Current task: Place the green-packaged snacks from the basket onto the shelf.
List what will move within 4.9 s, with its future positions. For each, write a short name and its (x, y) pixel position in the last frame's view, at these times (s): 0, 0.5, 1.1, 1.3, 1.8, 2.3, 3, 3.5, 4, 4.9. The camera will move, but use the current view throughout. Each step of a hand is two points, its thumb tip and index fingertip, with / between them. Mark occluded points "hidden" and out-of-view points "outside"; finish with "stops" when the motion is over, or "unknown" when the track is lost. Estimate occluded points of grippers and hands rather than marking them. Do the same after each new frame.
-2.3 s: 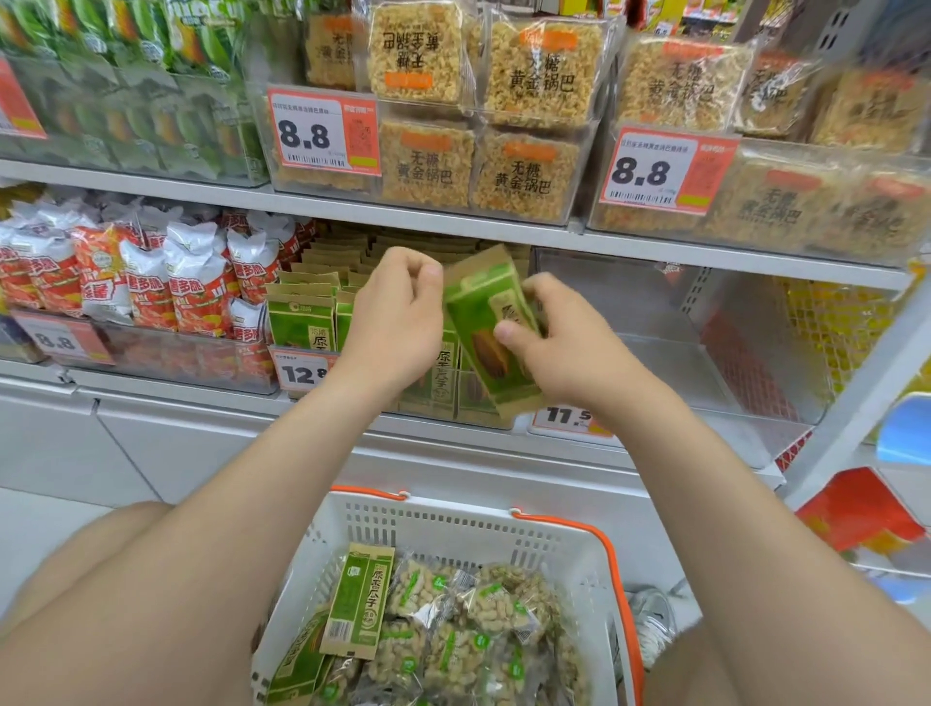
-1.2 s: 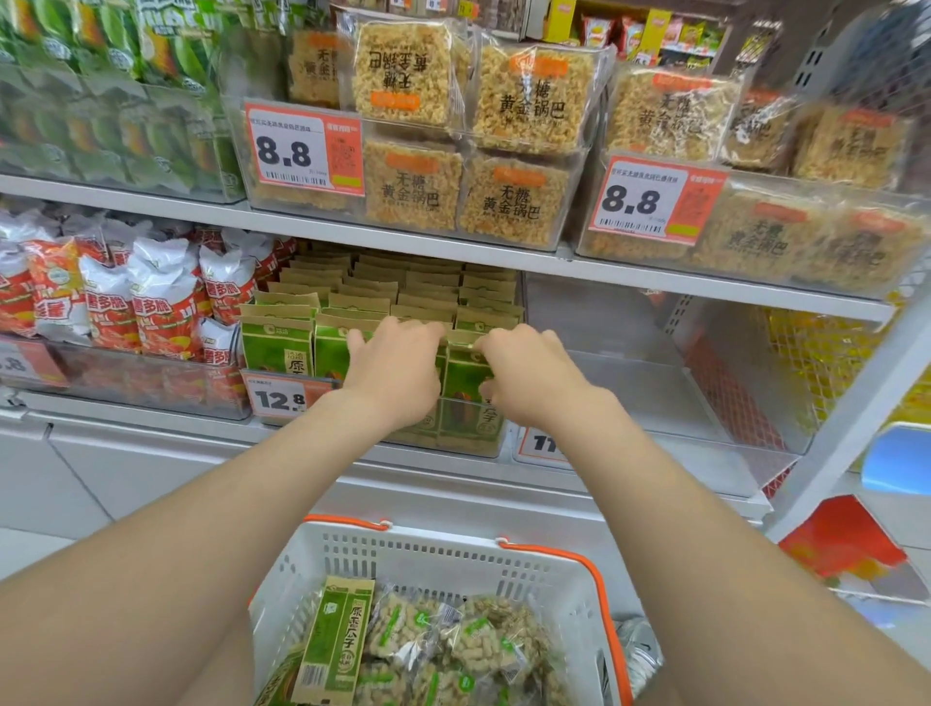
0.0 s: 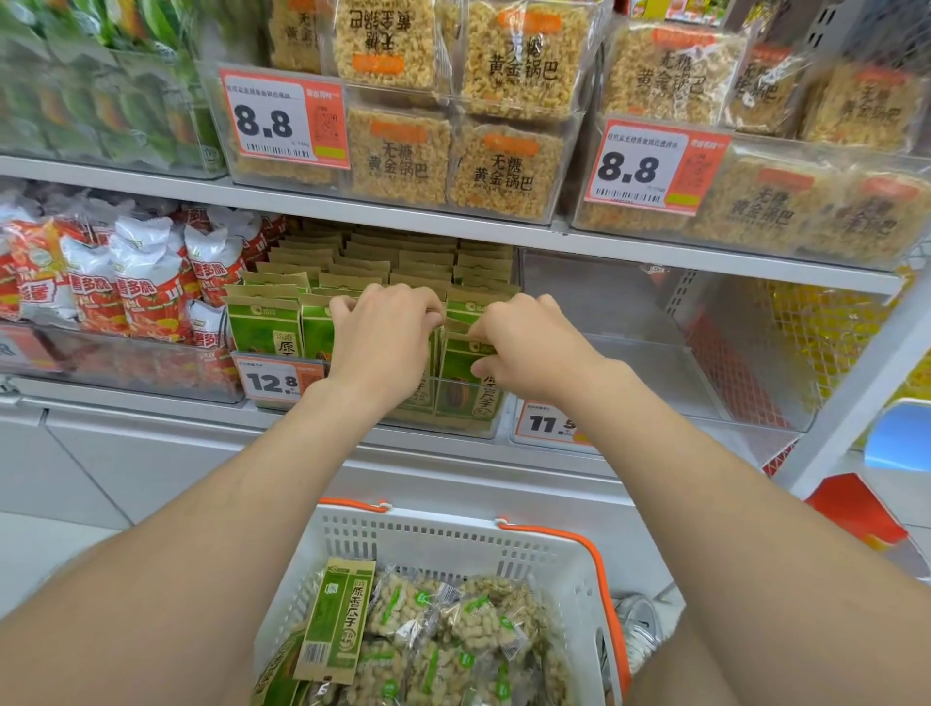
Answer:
green sunflower seed packet: (468, 378) (470, 378) (467, 376) (468, 377) (461, 376) (454, 396) stops
green sunflower seed packet: (336, 620) (336, 620) (336, 620) (336, 620) (336, 620) (336, 620) (342, 613) (366, 557) (394, 488) (434, 335)
left hand: (433, 303)/(441, 310) (403, 331)/(423, 290) (405, 320)/(421, 300) (400, 331)/(421, 286) (398, 342)/(416, 321) (361, 549)/(377, 553) (346, 663)/(337, 669) (378, 651)/(377, 640) (334, 480)/(338, 480) (440, 364)/(440, 330)
right hand: (473, 361)/(482, 351) (485, 304)/(481, 319) (466, 311)/(465, 323) (475, 328)/(473, 309) (466, 326)/(477, 309) (416, 580)/(394, 561) (415, 643)/(394, 635) (446, 613)/(438, 610) (478, 495)/(504, 532) (442, 314)/(436, 286)

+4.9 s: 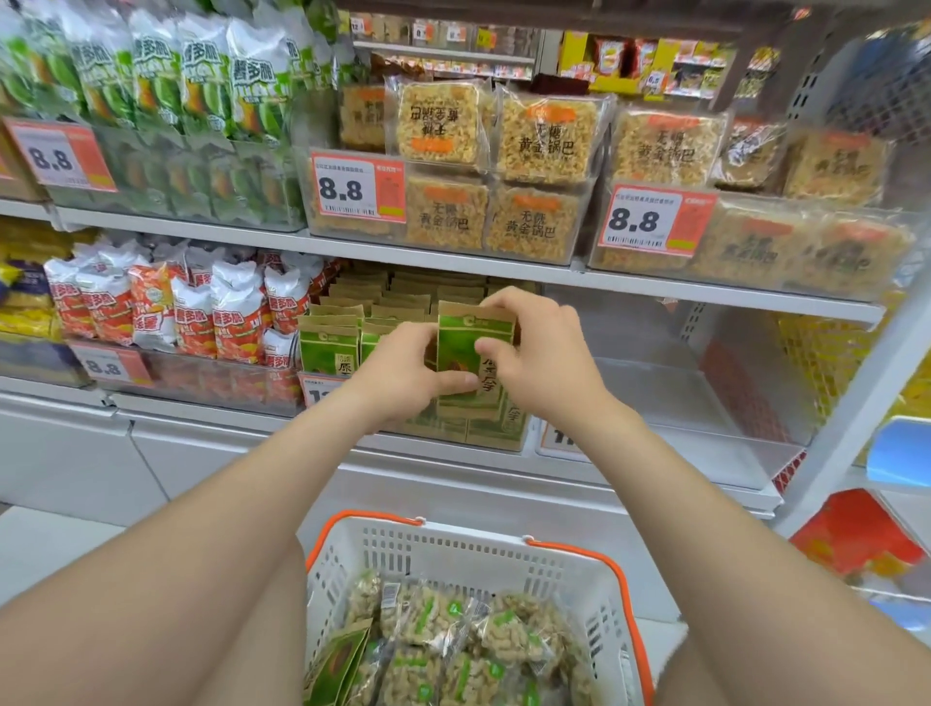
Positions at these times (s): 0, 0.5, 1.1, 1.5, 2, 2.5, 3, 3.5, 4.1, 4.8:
green sunflower seed packet: (473, 357) (456, 341) (447, 355) (432, 372) (432, 379) (433, 388) stops
green sunflower seed packet: (336, 665) (336, 665) (336, 665) (336, 665) (336, 665) (336, 665) (336, 665) (336, 665) (313, 638) (392, 405)
left hand: (479, 381)/(478, 353) (427, 373)/(433, 346) (413, 354)/(431, 340) (403, 330)/(420, 316) (396, 331)/(425, 312) (451, 375)/(459, 314) (403, 435)/(408, 423) (348, 529)/(362, 535) (340, 520)/(338, 532) (402, 440)/(392, 441)
right hand: (481, 340)/(476, 316) (473, 329)/(483, 318) (453, 352)/(458, 330) (443, 364)/(445, 344) (455, 352)/(461, 349) (490, 371)/(503, 315) (446, 453)/(435, 457) (403, 602)/(388, 592) (357, 628)/(340, 617) (424, 387)/(426, 358)

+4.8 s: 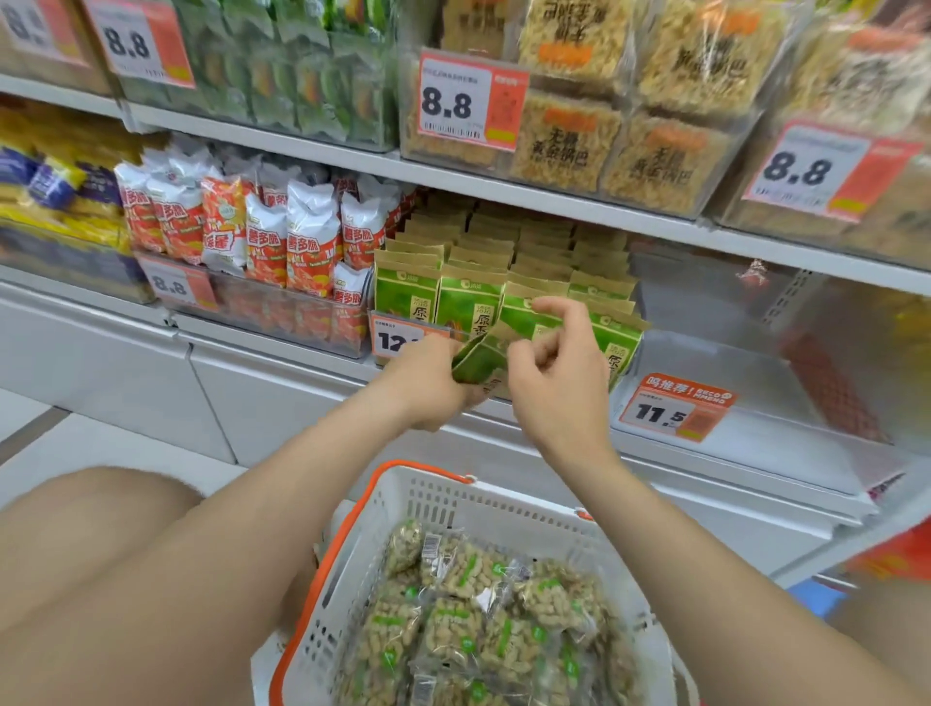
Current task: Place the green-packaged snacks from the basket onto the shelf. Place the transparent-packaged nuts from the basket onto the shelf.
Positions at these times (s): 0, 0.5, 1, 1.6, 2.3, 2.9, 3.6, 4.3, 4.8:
green sunflower seed packet: (483, 357) (486, 323) (509, 250) (470, 300) (465, 321) stops
left hand: (484, 396)/(475, 395) (481, 279)/(501, 279) (455, 246)/(469, 234) (426, 263)/(449, 254) (456, 321)/(483, 243) (502, 336)/(514, 255) (608, 371)/(605, 368) (648, 482)/(645, 471) (659, 440)/(668, 403)
right hand: (522, 341)/(526, 309) (500, 275)/(503, 282) (532, 230)/(534, 246) (485, 268)/(486, 257) (490, 307)/(527, 279) (532, 315)/(559, 268) (653, 380)/(636, 387) (701, 475)/(702, 453) (772, 436)/(742, 407)

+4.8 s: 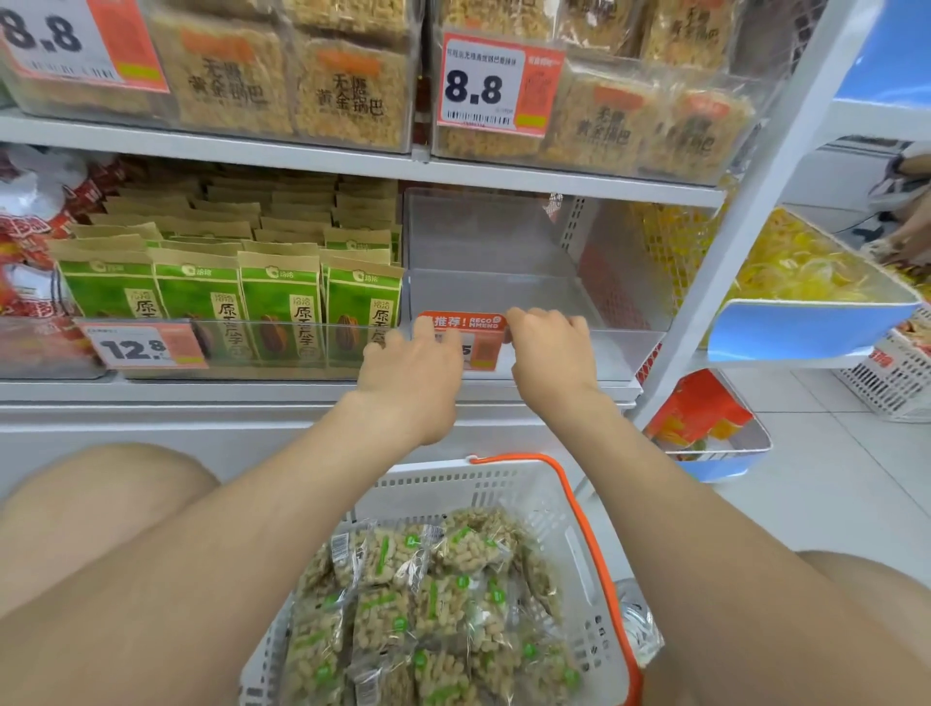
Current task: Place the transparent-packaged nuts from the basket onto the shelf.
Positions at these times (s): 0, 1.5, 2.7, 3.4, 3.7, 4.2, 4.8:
clear bag of nuts: (467, 550) (468, 543) (445, 308) (456, 286) (459, 285) (481, 244) (461, 267)
clear plastic shelf bin: (524, 291) (545, 317) stops
left hand: (433, 384)/(439, 346) (398, 527)/(410, 534) (483, 328)/(409, 303) (437, 273)/(428, 218) (446, 281)/(460, 220) (486, 260)/(453, 225) (468, 245)/(435, 228)
right hand: (538, 353)/(512, 333) (481, 570)/(464, 532) (513, 344)/(466, 284) (474, 272)/(477, 290) (462, 258)/(450, 263) (485, 253)/(500, 238) (471, 264)/(468, 267)

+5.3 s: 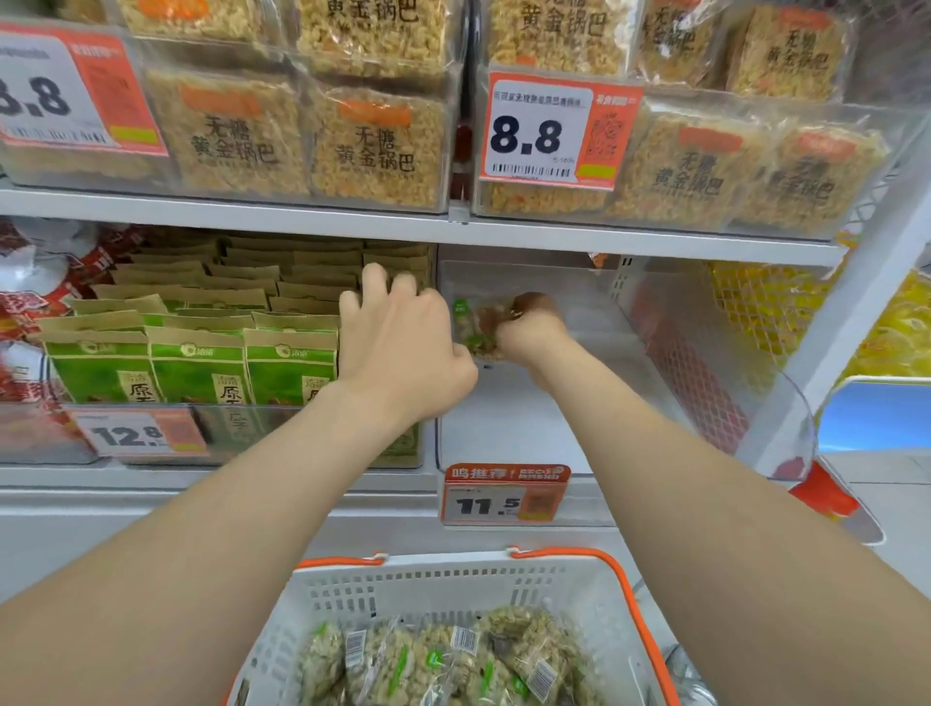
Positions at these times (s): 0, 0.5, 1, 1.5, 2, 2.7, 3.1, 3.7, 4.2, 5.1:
clear bag of nuts: outside outside outside outside outside outside outside (539, 609) (512, 438) (513, 346)
left hand: (452, 345)/(427, 338) (447, 344)/(427, 341) (459, 333)/(440, 316) (426, 611)/(382, 628) outside outside outside (487, 497)/(508, 547) (456, 388)/(478, 429) (548, 414)/(468, 361)
right hand: (495, 320)/(503, 318) (482, 344)/(474, 338) (510, 344)/(483, 343) (478, 575)/(466, 577) outside outside/(467, 702) (511, 677)/(471, 643) (517, 604)/(516, 510) (512, 465)/(547, 427) (525, 339)/(528, 347)

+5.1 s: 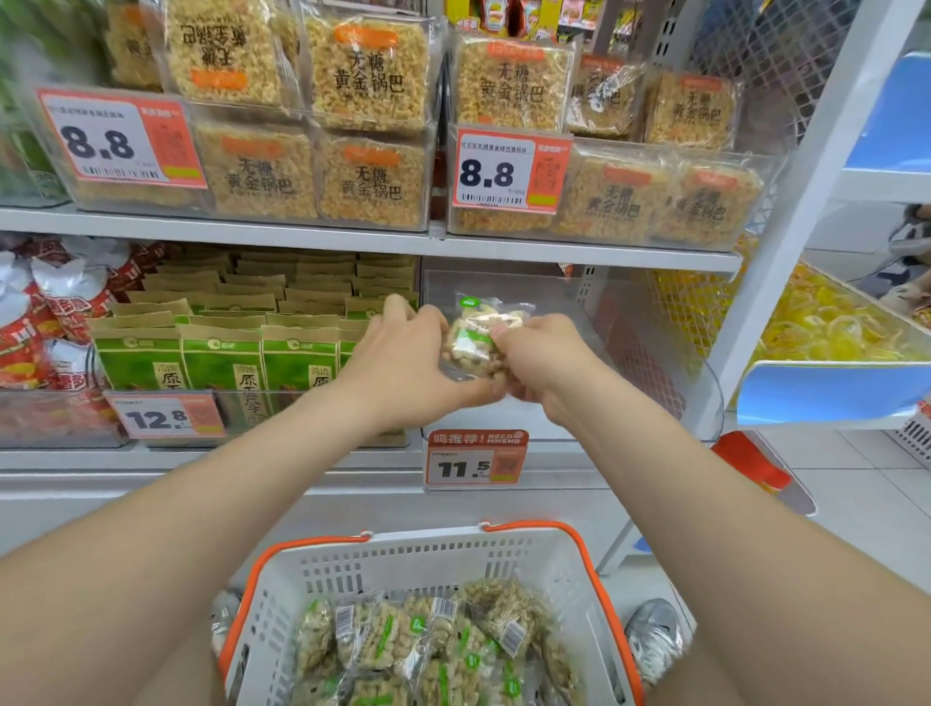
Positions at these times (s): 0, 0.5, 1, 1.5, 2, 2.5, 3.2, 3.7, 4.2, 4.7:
clear bag of nuts: (483, 338) (459, 346) (454, 344) (454, 352) (454, 352) (454, 352) (454, 352) (454, 352) (454, 352) hidden
clear bag of nuts: outside outside outside outside outside outside (517, 633) (467, 490) (479, 352) (453, 362)
left hand: (508, 387)/(447, 350) (442, 365)/(406, 336) (443, 370)/(410, 341) (424, 396)/(401, 399) (394, 647)/(371, 652) outside (461, 555)/(485, 547) (436, 406)/(437, 395) (427, 374)/(431, 368) (423, 396)/(442, 397)
right hand: (494, 333)/(497, 340) (478, 350)/(482, 344) (470, 346)/(493, 349) (468, 338)/(442, 349) (471, 591)/(480, 603) (462, 569)/(469, 581) (512, 535)/(505, 530) (484, 391)/(508, 424) (491, 333)/(509, 354) (462, 369)/(482, 361)

